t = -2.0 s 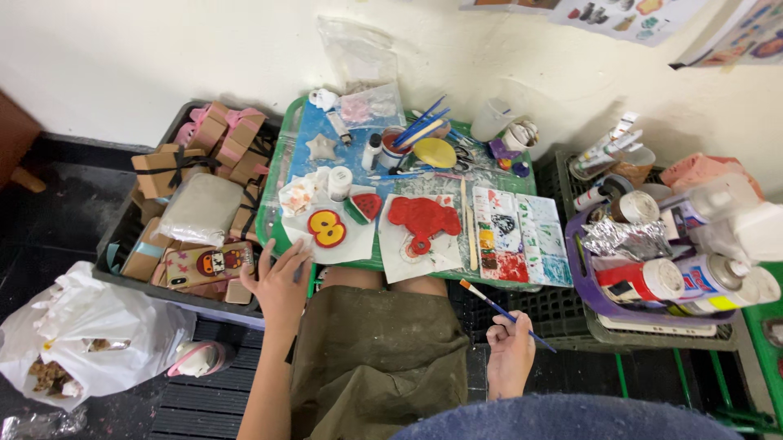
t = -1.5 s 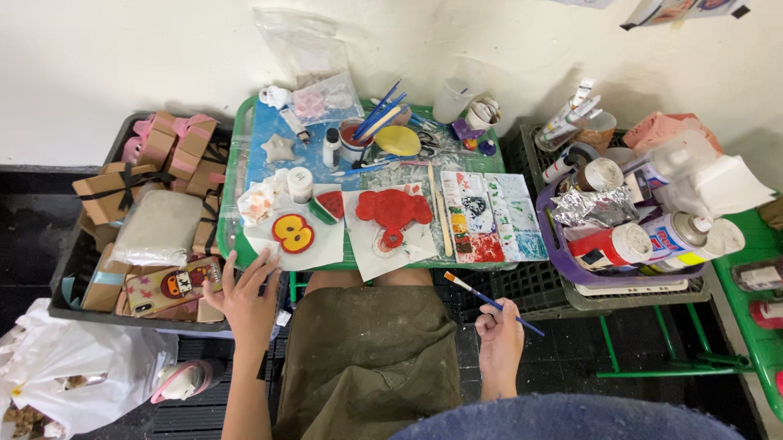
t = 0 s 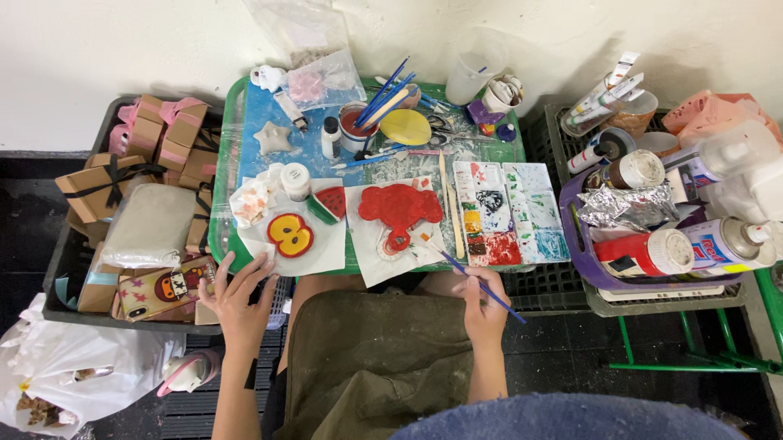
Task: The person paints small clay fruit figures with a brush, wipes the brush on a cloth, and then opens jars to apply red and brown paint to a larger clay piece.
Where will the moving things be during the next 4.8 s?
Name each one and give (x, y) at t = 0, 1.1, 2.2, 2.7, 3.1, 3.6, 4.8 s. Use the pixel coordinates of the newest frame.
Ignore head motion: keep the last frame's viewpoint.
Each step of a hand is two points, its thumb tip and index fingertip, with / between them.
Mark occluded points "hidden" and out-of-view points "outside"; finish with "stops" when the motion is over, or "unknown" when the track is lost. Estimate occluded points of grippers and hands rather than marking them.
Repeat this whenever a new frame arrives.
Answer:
blue flat paintbrush: (478, 282) (558, 322) (507, 303) (529, 311) stops
clay watermelon slice: (328, 204) (328, 204) (328, 204) (328, 204) (328, 204) (335, 203) (327, 240)
left hand: (277, 279)/(272, 266) (275, 277)/(275, 268) (273, 273)/(277, 270) (326, 243)/(304, 226) (348, 239)/(317, 222) (345, 221)/(307, 199) (327, 266)/(321, 228)
right hand: (466, 278)/(463, 271) (566, 319)/(558, 314) (494, 305)/(492, 289) (526, 310)/(520, 293) (527, 313)/(521, 296) (524, 314)/(517, 300) (525, 319)/(519, 305)

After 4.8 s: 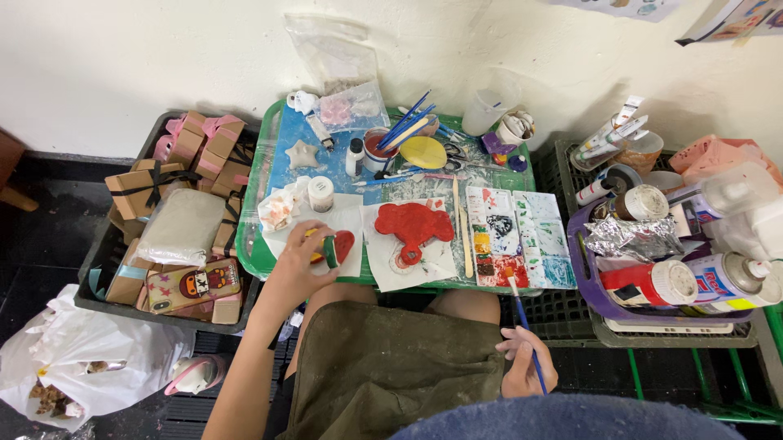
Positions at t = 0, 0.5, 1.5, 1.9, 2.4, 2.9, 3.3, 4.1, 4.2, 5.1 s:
blue flat paintbrush: (527, 334) (527, 339) (530, 339) (536, 307) (411, 119) (386, 110) (388, 111) (400, 99) stops
left hand: (337, 272)/(335, 234) (325, 270)/(332, 226) (341, 263)/(330, 226) (359, 258)/(323, 239) (269, 220)/(250, 203) (244, 211)/(239, 198) (250, 210)/(244, 200) (249, 210)/(242, 201) (251, 209)/(244, 202) (259, 214)/(247, 197)
right hand: (526, 340)/(521, 327) (530, 345)/(525, 330) (542, 341)/(525, 331) (534, 298)/(514, 293) (407, 114)/(414, 115) (377, 110)/(384, 111) (379, 110)/(385, 113) (473, 237)/(471, 244) (477, 275)/(469, 273) (525, 320)/(527, 298)

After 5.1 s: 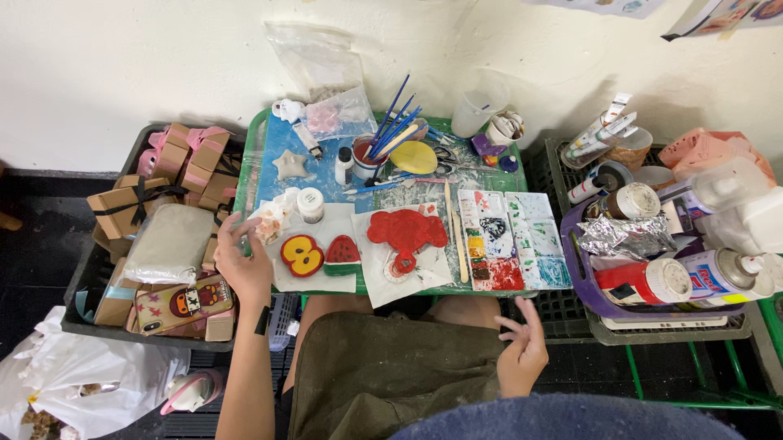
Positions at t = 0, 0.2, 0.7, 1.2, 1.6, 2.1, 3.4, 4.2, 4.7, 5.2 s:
thin light blue detail brush: hidden hidden hidden hidden (460, 111) (421, 127) hidden hidden hidden hidden
left hand: (252, 230)/(239, 214) (249, 232)/(235, 217) (255, 228)/(254, 224) (257, 227)/(254, 218) (258, 227)/(253, 218) (255, 228)/(252, 219) (256, 229)/(259, 222) stops
right hand: (525, 324)/(526, 301) (536, 319)/(550, 296) (496, 283)/(501, 265) (414, 123)/(418, 117) (462, 101)/(450, 99) (442, 107)/(432, 106) (429, 89)/(433, 86) (438, 92)/(437, 87) (418, 113)/(426, 101) (408, 93)/(415, 94)

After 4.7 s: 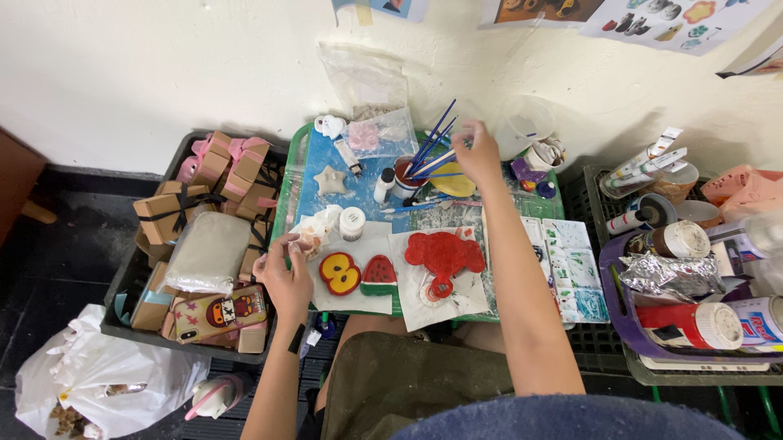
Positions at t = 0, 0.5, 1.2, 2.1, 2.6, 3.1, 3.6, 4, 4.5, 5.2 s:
slim blue paintbrush: (436, 141) (441, 132) (441, 134) (383, 221) (338, 234) (339, 235) (350, 229) (365, 230) (556, 358) (581, 388)
left hand: (295, 247)/(297, 237) (297, 247)/(298, 236) (301, 248)/(299, 239) (320, 251)/(316, 240) (318, 251)/(313, 248) (317, 251)/(312, 247) (315, 251)/(311, 250) (314, 250)/(313, 250) (302, 248)/(299, 244) (375, 316)/(372, 316)
right hand: (456, 138)/(464, 127) (447, 118)/(453, 119) (450, 118)/(456, 123) (426, 224)/(399, 214) (347, 228)/(346, 226) (338, 240)/(330, 236) (346, 226)/(342, 231) (367, 225)/(359, 224) (566, 357)/(572, 356) (585, 389)/(591, 393)

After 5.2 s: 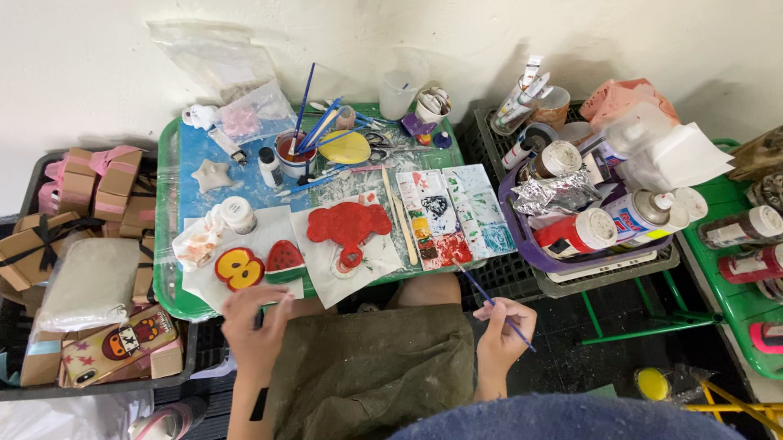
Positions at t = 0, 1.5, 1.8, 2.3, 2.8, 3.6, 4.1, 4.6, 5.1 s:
slim blue paintbrush: (494, 306) (506, 306) (506, 306) (508, 307) (506, 306) (500, 309) (457, 309) (558, 326) (641, 292)
clay watermelon slice: (285, 262) (286, 262) (291, 270) (308, 271) (304, 267) (296, 263) (301, 263) (290, 264) (292, 265)
left hand: (287, 298)/(282, 298) (308, 273)/(259, 252) (310, 287)/(271, 258) (312, 293)/(297, 260) (294, 287)/(302, 242) (287, 286)/(283, 241) (298, 285)/(285, 242) (279, 287)/(275, 253) (292, 297)/(289, 269)
right hand: (500, 306)/(507, 308) (516, 309)/(515, 307) (517, 310)/(516, 307) (519, 310)/(518, 307) (517, 309)/(516, 308) (507, 312)/(509, 308) (467, 311)/(466, 307) (605, 328)/(567, 323) (586, 215)/(644, 206)

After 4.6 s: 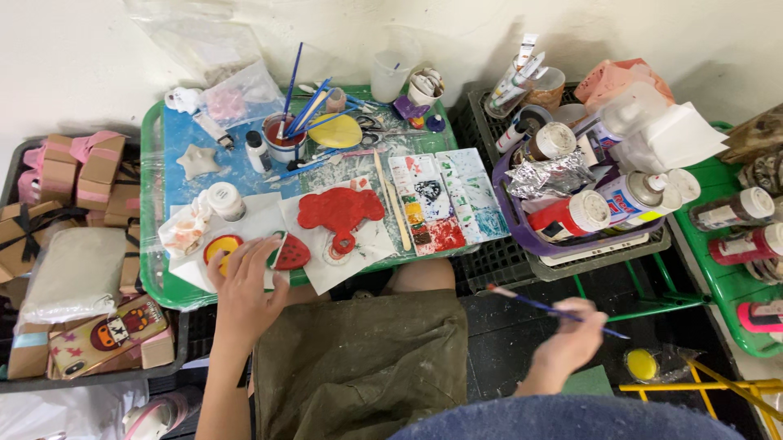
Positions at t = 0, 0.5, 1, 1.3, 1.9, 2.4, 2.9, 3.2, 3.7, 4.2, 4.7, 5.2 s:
slim blue paintbrush: (558, 313) (643, 279) (628, 268) (481, 264) (486, 261) (483, 265) (480, 263) (477, 262) (476, 261) (474, 255) (516, 261) (338, 252)
left hand: (278, 274)/(273, 240) (291, 284)/(287, 256) (304, 283)/(304, 260) (325, 284)/(327, 262) (344, 294)/(346, 273) (394, 274)/(393, 263) (422, 262)/(418, 259) (423, 261)/(417, 259) (422, 261)/(416, 259) (422, 262)/(417, 258) (419, 268)/(417, 255) (209, 255)/(189, 241)
right hand: (606, 315)/(567, 310) (588, 201)/(648, 191) (593, 215)/(631, 206) (454, 247)/(449, 232) (456, 252)/(447, 241) (457, 255)/(443, 242) (456, 251)/(447, 237) (457, 252)/(443, 237) (456, 253)/(440, 239) (453, 245)/(463, 243) (492, 251)/(493, 247) (316, 258)/(319, 247)

